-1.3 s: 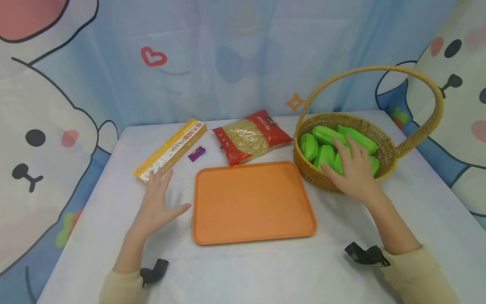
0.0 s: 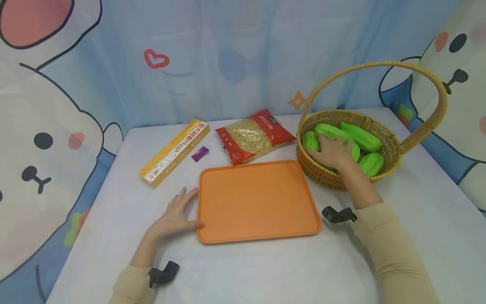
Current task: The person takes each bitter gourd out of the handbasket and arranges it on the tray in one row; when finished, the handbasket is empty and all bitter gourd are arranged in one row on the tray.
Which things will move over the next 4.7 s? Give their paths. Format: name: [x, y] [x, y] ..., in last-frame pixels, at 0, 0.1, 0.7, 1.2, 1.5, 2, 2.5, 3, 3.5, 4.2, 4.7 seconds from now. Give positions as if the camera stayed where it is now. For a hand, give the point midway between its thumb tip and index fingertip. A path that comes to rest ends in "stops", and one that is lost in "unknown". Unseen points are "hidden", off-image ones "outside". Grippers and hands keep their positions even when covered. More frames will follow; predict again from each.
green bitter gourd: [310, 142] [309, 141] [313, 140] [316, 140] [315, 141] [307, 144] [283, 153] [258, 168] [235, 185] [214, 197] [208, 200]
right hand: [322, 140] [321, 139] [325, 135] [333, 133] [336, 132] [327, 138] [302, 150] [276, 164] [253, 178] [231, 191] [226, 195]

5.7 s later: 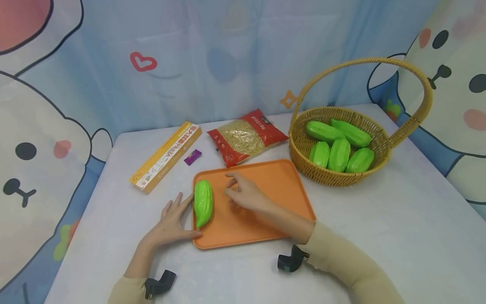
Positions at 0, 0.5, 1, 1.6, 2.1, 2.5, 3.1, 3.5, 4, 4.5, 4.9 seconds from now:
green bitter gourd: [320, 155] [320, 155] [320, 155] [319, 152] [318, 151] [316, 150] [316, 149] [319, 143] [319, 137] [308, 140] [290, 154]
right hand: [239, 181] [281, 150] [326, 136] [333, 142] [330, 147] [328, 146] [329, 142] [333, 133] [336, 127] [324, 131] [306, 143]

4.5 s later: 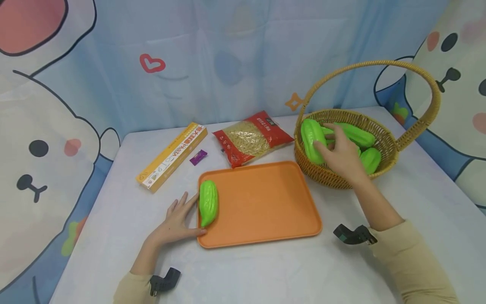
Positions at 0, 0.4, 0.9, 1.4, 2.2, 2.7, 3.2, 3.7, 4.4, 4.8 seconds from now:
green bitter gourd: [314, 141] [295, 155] [276, 169] [257, 187] [236, 196] [227, 199] stops
right hand: [330, 133] [312, 145] [291, 161] [272, 177] [251, 187] [243, 189] [248, 189] [267, 165] [309, 132] [325, 131]

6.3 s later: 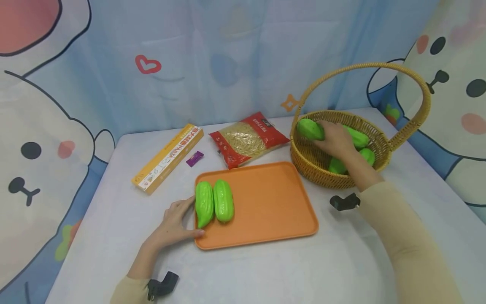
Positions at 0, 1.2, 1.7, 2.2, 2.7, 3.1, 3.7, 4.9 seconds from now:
green bitter gourd: [314, 131] [309, 141] [278, 163] [263, 178] [247, 191] [241, 198] stops
right hand: [327, 133] [326, 135] [294, 155] [277, 169] [262, 181] [257, 185] [261, 183] [310, 139]

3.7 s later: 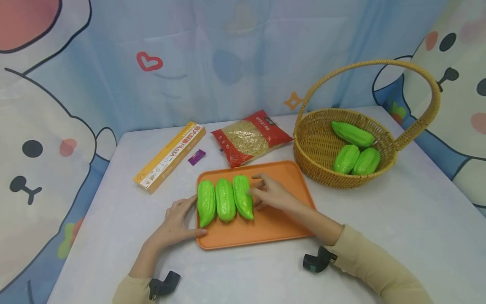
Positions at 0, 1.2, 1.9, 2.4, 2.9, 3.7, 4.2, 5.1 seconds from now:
green bitter gourd: [354, 134] [354, 134] [354, 134] [350, 133] [348, 133] [348, 133] [347, 134] [345, 125]
right hand: [263, 182] [314, 138] [347, 127] [356, 131] [357, 131] [360, 131] [359, 133] [358, 124]

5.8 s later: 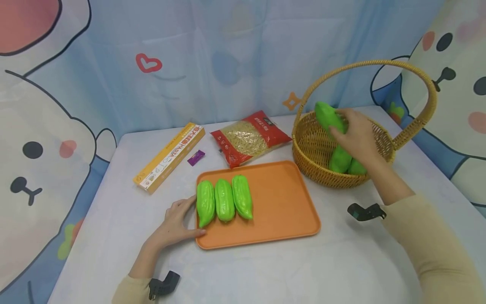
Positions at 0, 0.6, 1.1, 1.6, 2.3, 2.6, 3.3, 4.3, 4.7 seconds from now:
green bitter gourd: [332, 121] [316, 132] [303, 144] [282, 166] [265, 188] [260, 192] [261, 195] stops
right hand: [344, 120] [333, 131] [321, 141] [300, 160] [283, 179] [277, 183] [278, 184] [280, 186] [284, 183]

